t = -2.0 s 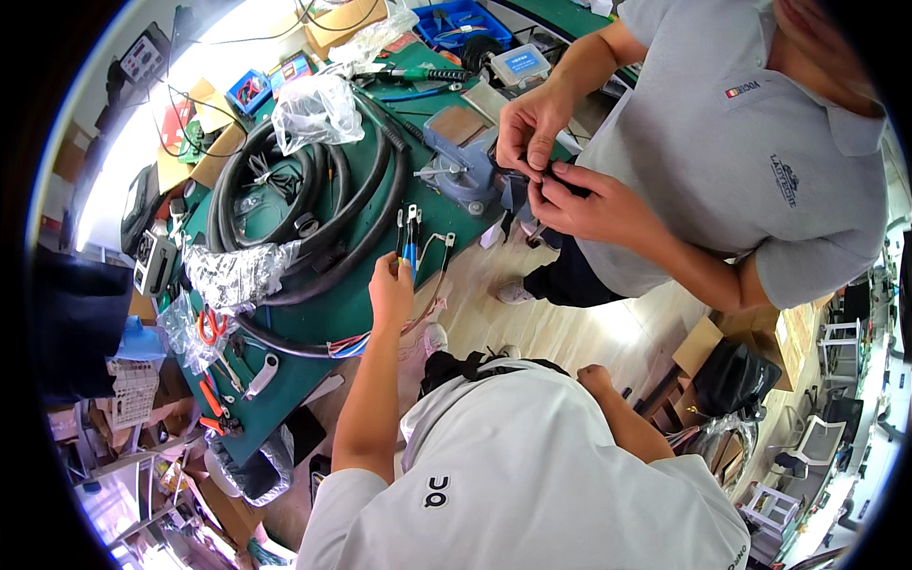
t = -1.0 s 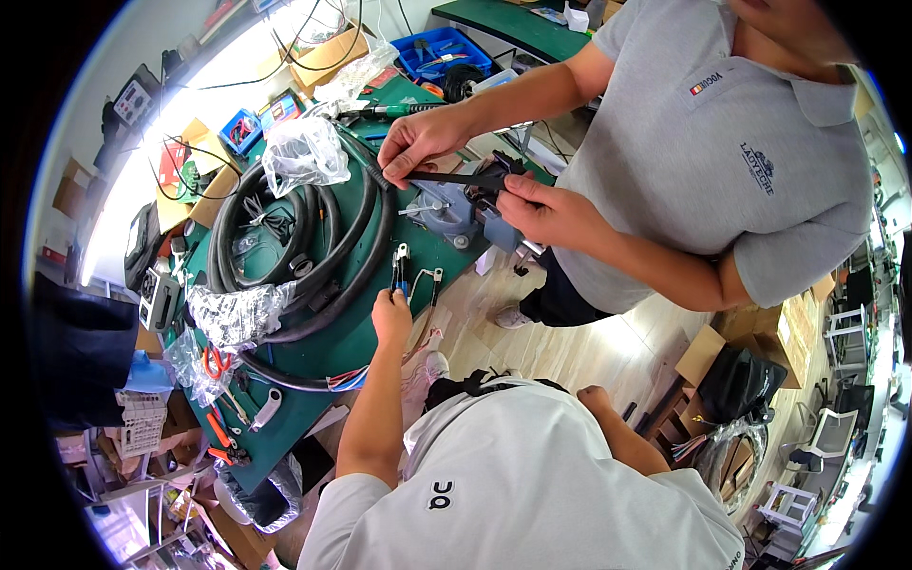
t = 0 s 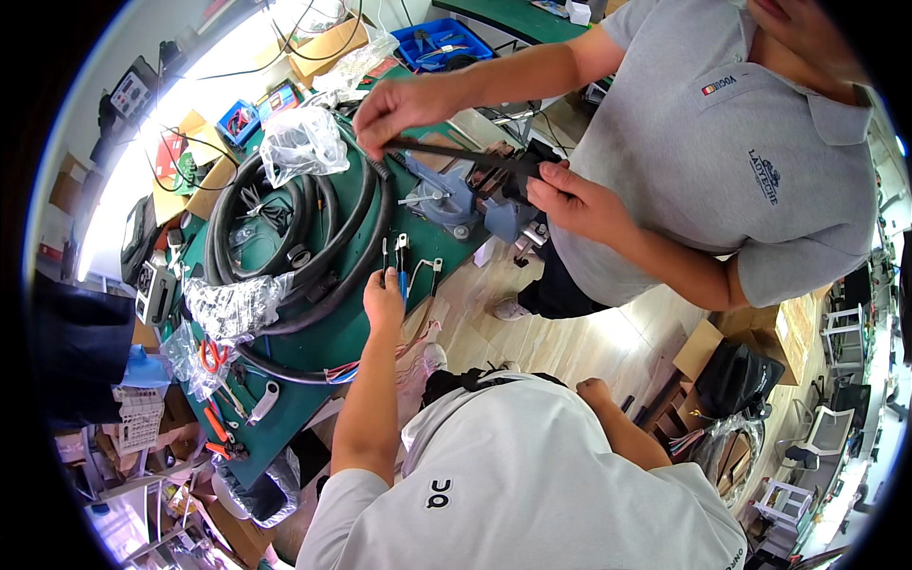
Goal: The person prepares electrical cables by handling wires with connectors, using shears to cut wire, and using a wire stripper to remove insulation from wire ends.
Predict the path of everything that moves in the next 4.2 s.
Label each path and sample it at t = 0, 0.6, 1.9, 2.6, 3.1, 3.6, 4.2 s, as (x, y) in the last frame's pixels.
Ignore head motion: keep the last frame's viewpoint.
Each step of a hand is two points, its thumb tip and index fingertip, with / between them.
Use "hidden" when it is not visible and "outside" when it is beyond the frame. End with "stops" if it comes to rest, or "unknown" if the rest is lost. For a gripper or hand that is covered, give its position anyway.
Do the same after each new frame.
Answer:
left hand: (390, 270)/(387, 274) (398, 268)/(397, 275) (406, 272)/(405, 280) stops

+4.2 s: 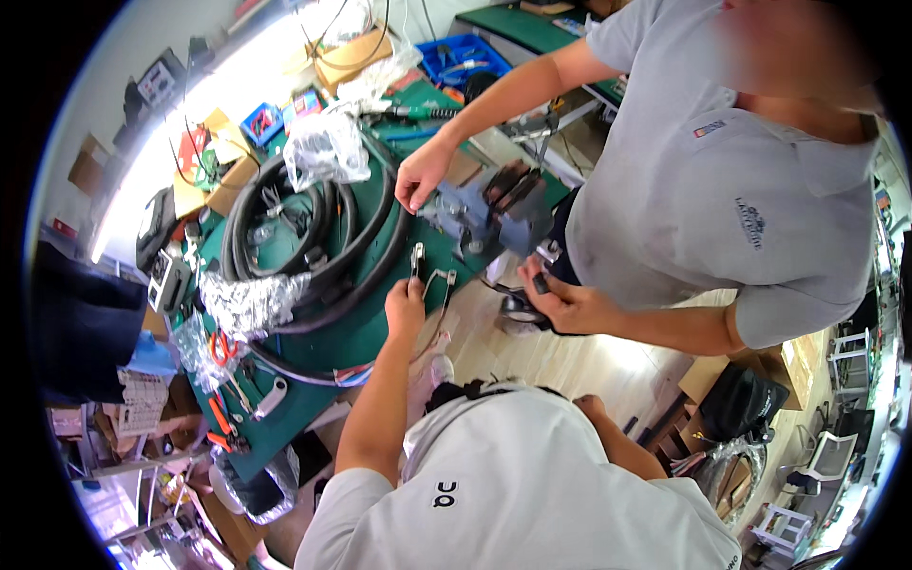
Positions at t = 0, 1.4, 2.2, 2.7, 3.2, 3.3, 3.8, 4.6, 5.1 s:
thick black cable with colored lugged wires: (413, 296) (410, 326) (408, 335) (407, 337) (405, 330) (404, 329) (410, 325) (408, 330) (409, 317)
left hand: (415, 279)/(420, 288) (402, 283)/(416, 287) (408, 293)/(426, 285) (405, 285)/(423, 287) (406, 282)/(419, 279) (405, 282)/(418, 277) (406, 279)/(418, 274) (413, 285)/(425, 282) (399, 289)/(406, 283)
right hand: (575, 402)/(577, 407) (564, 406)/(565, 411) (551, 409)/(550, 417) (548, 410)/(547, 417) (548, 407)/(547, 415) (548, 407)/(546, 415) (546, 410)/(543, 416) (461, 323)/(459, 302) (401, 308)/(387, 280)

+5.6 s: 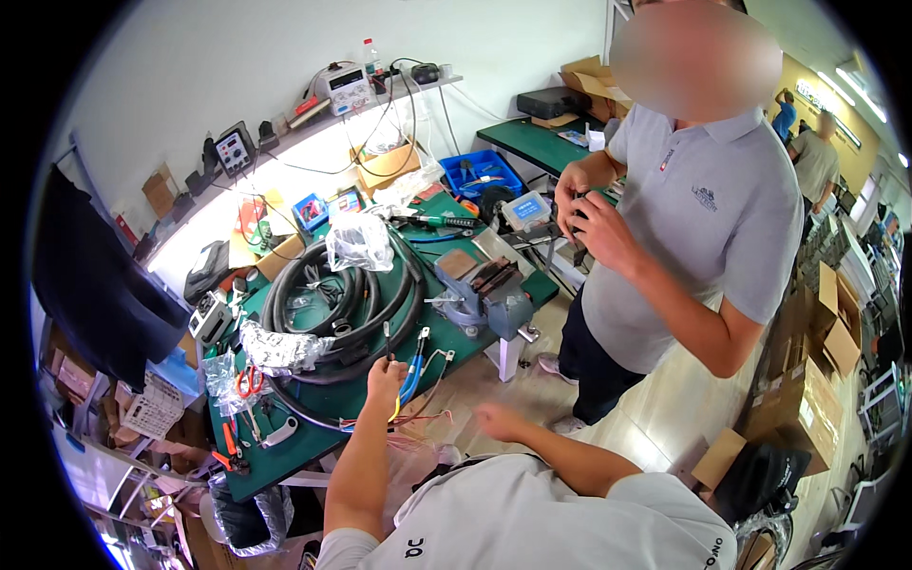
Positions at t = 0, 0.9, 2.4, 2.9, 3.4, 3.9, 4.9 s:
thick black cable with colored lugged wires: (408, 382) (406, 387) (409, 397) (414, 403) (414, 403) (406, 394) (415, 382)
left hand: (391, 367)/(393, 363) (404, 367)/(397, 356) (416, 371)/(408, 369) (396, 386)/(396, 387) (414, 432)/(401, 407) (403, 419)/(395, 406) (398, 392)/(392, 383)
right hand: (477, 424)/(475, 422) (563, 497)/(564, 496) (508, 510)/(505, 515) (513, 522)/(510, 529) (478, 420)/(478, 422) (416, 399)/(414, 402) (409, 385)/(421, 389)

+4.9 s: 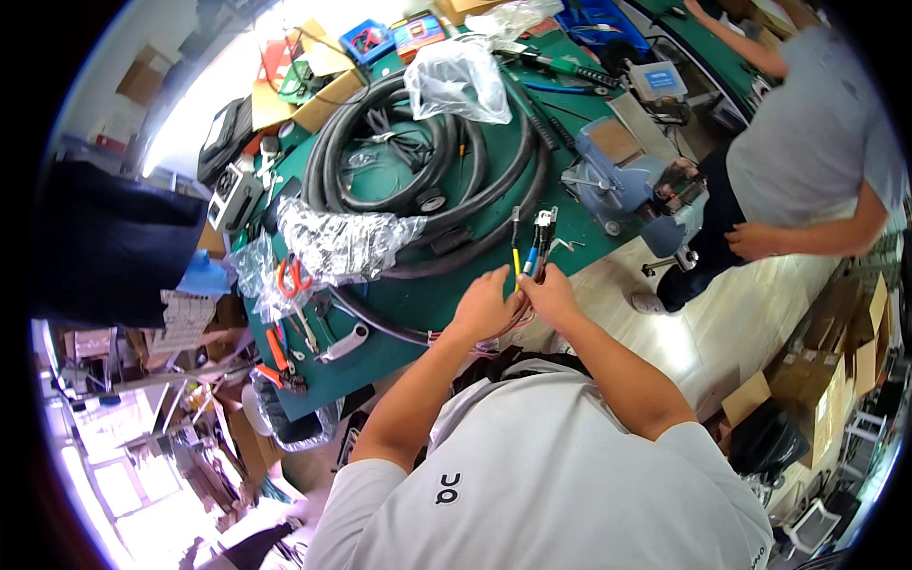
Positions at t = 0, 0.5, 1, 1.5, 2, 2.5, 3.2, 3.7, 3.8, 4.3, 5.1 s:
thick black cable with colored lugged wires: (527, 271) (528, 286) (549, 274) (523, 299) (530, 288) (531, 280) (522, 293) (523, 294) (522, 297) stops
plastic-wrapped charging plug: (342, 244) (341, 241) (338, 224) stops
left hand: (514, 291)/(503, 275) (340, 247)/(343, 251) (342, 230)/(345, 229) (487, 283)/(484, 272) (550, 262)/(551, 261) (540, 258)/(533, 248) (518, 264)/(516, 269) (549, 245)/(544, 258) (553, 240)/(547, 257) (495, 308)/(496, 301) (499, 339)/(495, 319)
right hand: (522, 277)/(533, 280) (536, 284)/(543, 289) (549, 274)/(554, 284) (538, 278)/(541, 288) (534, 281)/(526, 282) (534, 289)/(536, 298) (531, 273)/(530, 283) (536, 274)/(535, 285) (535, 273)/(533, 285) (529, 272)/(527, 283) (542, 302)/(547, 302)

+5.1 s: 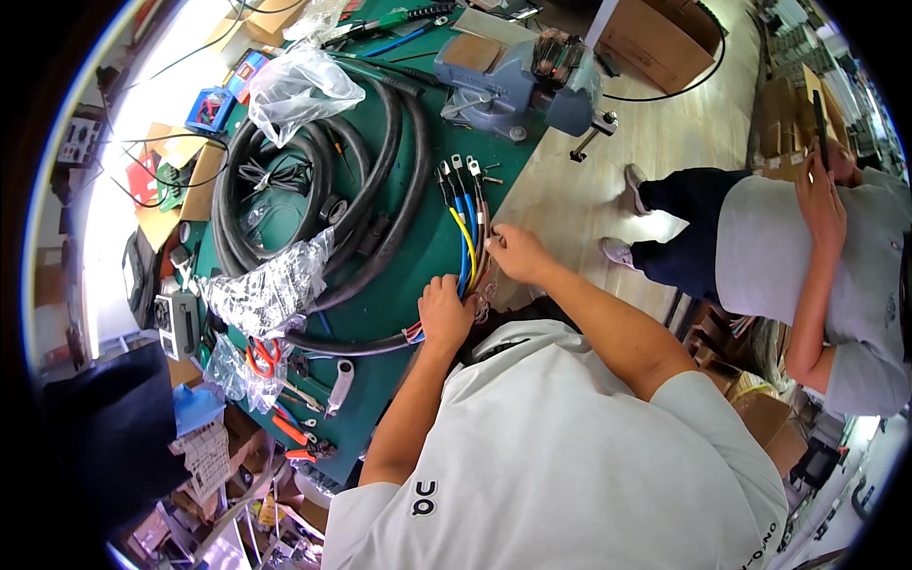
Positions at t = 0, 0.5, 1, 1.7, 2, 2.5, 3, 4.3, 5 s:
silver utility knife: (341, 386) (341, 386) (341, 386) (343, 382) (284, 377) (265, 364) (280, 353) stops
left hand: (472, 299)/(456, 283) (466, 302)/(447, 295) (436, 370)/(423, 370) (356, 390)/(339, 376) (301, 382)/(287, 377) (253, 363)/(257, 345) (274, 349)/(274, 339) (292, 355)/(283, 348) (286, 306)/(299, 299)
right hand: (490, 242)/(495, 238) (551, 259)/(550, 266) (551, 269)/(551, 272) (555, 306)/(557, 308) (543, 309)/(545, 309) (556, 320)/(556, 322) (528, 303)/(532, 304) (541, 315)/(537, 317) (532, 303)/(531, 303)

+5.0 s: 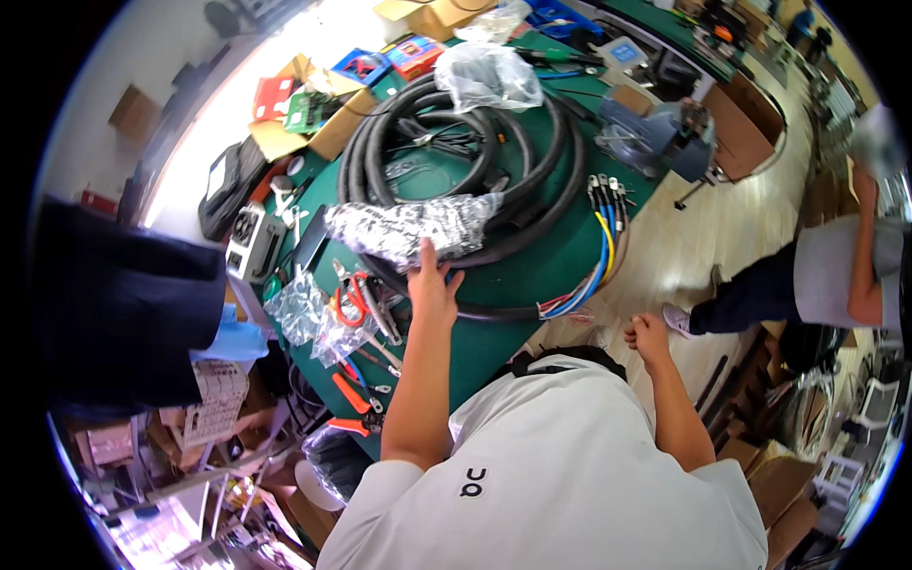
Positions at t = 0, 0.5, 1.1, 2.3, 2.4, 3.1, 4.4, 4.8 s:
plastic-wrapped charging plug: (410, 228) (390, 185) (384, 159) (396, 191) (398, 185) (389, 181) (389, 183) (389, 192)
small bundled black cord: (439, 142) (439, 142) (439, 142) (439, 142) (439, 142) (441, 137) (652, 226) (603, 218)
left hand: (431, 242)/(430, 251) (396, 192)/(394, 192) (356, 154)/(362, 153) (441, 182)/(417, 181) (441, 176)/(421, 175) (432, 194)/(393, 209) (428, 188)/(426, 203) (387, 251)/(403, 255)
right hand: (634, 318)/(630, 320) (638, 324)/(634, 326) (627, 340)/(624, 344) (634, 364)/(631, 367) (634, 366)/(631, 369) (484, 155)/(492, 127) (647, 243)/(644, 238) (603, 236)/(600, 231)

